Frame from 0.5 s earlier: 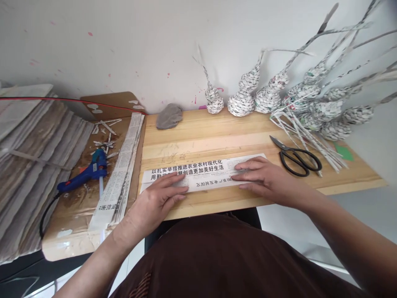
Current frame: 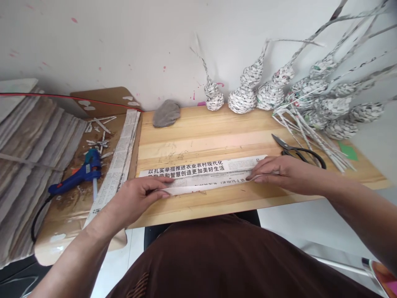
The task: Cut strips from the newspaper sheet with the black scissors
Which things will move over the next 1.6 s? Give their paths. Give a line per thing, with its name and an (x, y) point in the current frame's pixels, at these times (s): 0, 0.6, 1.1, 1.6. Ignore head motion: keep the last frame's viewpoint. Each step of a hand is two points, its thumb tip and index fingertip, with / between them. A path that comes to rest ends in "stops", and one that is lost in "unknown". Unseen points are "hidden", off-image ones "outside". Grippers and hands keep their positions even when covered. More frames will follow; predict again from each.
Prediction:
left hand: (169, 193)/(170, 194) (156, 186)/(150, 188) (154, 186)/(143, 166) (155, 184)/(157, 175)
right hand: (255, 181)/(252, 184) (261, 171)/(277, 184) (260, 172)/(266, 177) (261, 171)/(262, 164)

